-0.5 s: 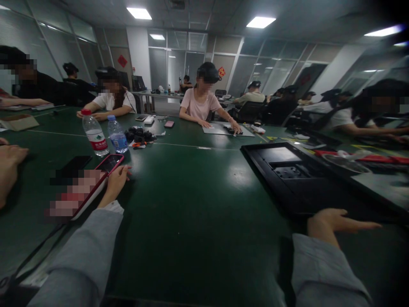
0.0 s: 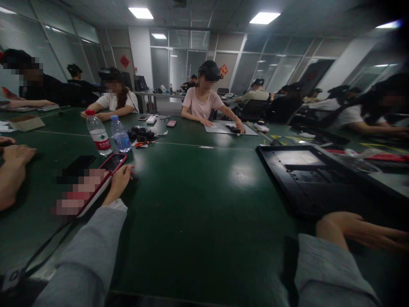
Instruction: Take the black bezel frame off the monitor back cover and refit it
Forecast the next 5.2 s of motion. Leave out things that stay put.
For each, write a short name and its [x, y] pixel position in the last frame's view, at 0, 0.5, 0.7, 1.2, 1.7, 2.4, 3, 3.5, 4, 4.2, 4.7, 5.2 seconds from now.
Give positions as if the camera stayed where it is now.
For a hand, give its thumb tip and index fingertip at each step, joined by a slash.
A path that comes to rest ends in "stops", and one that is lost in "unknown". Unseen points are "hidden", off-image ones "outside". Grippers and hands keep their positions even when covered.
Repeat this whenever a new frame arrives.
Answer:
black rectangular bezel frame: hidden hidden [263, 150] [203, 159] [188, 167] [189, 172] [191, 171] [195, 168] stops
left hand: [131, 166]/[134, 167] [132, 166]/[134, 168] [133, 165]/[135, 166] [146, 166]/[140, 160] [140, 171]/[139, 169] [143, 173]/[140, 171] [164, 187]/[162, 172] [165, 185]/[157, 182] [163, 183]/[156, 181] [163, 183]/[156, 181] [163, 185]/[160, 182] [164, 185]/[161, 182]

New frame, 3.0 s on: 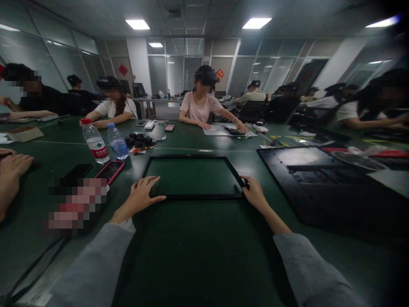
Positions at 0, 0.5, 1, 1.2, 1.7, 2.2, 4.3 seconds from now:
black rectangular bezel frame: [190, 177] [193, 173] [193, 172] [192, 172] [191, 172] [191, 171] [190, 137]
left hand: [162, 195]/[160, 178] [163, 192]/[155, 189] [161, 190]/[154, 188] [161, 190]/[154, 188] [161, 192]/[158, 188] [162, 193]/[159, 189] [151, 177]/[146, 176]

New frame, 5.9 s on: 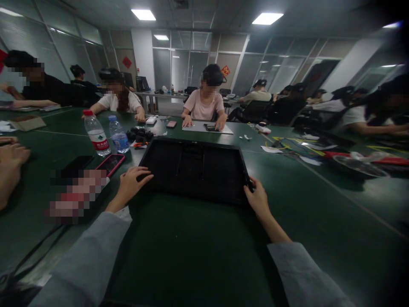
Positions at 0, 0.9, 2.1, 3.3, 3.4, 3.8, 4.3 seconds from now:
left hand: [150, 177]/[148, 174] [137, 170]/[135, 167] [138, 170]/[136, 169] [139, 168]/[137, 166] [139, 168]/[137, 166] [139, 168]/[137, 165] [140, 168]/[140, 165]
right hand: [244, 186]/[246, 177] [241, 179]/[242, 170] [239, 178]/[241, 169] [241, 179]/[242, 170] [240, 179]/[242, 170] [240, 179]/[240, 170] [236, 178]/[240, 170]

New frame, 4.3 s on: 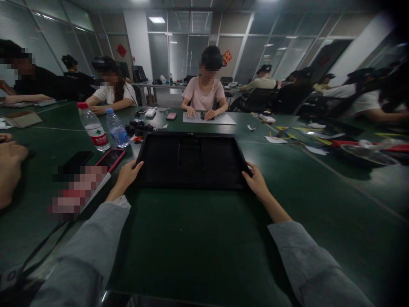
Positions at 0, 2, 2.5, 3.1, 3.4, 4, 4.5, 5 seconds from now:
black rectangular bezel frame: [192, 159] hidden hidden [226, 142] [206, 142] [193, 151] [193, 161] [192, 164]
black monitor back cover: [192, 160] hidden [318, 170] stops
left hand: [142, 162]/[142, 160] [141, 164]/[142, 161] [141, 165]/[143, 161] [143, 160]/[129, 149] [139, 158]/[141, 159] [137, 163]/[138, 167] [142, 169]/[141, 170] [141, 171]/[139, 168]

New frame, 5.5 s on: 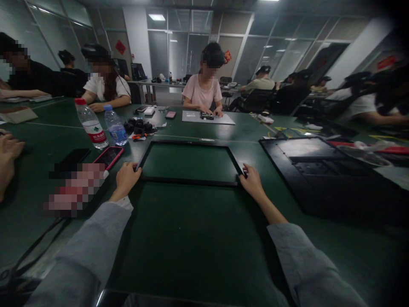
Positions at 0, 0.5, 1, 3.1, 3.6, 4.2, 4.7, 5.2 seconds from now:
black rectangular bezel frame: [190, 163] [188, 161] [188, 160] [198, 137] [202, 145] [195, 154] [196, 155] [191, 156]
black monitor back cover: [318, 170] [318, 170] [318, 170] hidden [199, 155] [192, 156] stops
left hand: [140, 168]/[137, 165] [139, 167]/[135, 162] [156, 176]/[154, 166] [155, 167]/[149, 166] [156, 169]/[149, 166] [155, 174]/[148, 170] [153, 175]/[147, 170] [151, 173]/[146, 168]

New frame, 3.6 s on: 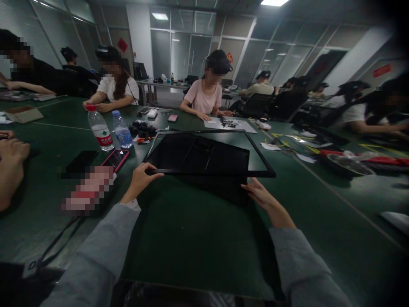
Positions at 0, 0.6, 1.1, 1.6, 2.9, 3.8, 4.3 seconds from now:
black rectangular bezel frame: [204, 153] [198, 160] [198, 162] [194, 162] [196, 161] [189, 166] [188, 167]
black monitor back cover: [201, 162] [194, 162] [194, 162] [194, 162] [196, 162] [189, 167] [188, 168]
left hand: [162, 174]/[155, 171] [160, 178]/[153, 174] [159, 179]/[153, 174] [156, 177]/[152, 172] [151, 167]/[149, 164] [141, 163]/[138, 168] [139, 162]/[139, 165]
right hand: [242, 183]/[245, 172] [245, 178]/[248, 169] [244, 183]/[248, 174] [239, 185]/[243, 175] [244, 175]/[245, 169] [236, 176]/[236, 172] [236, 178]/[237, 169]

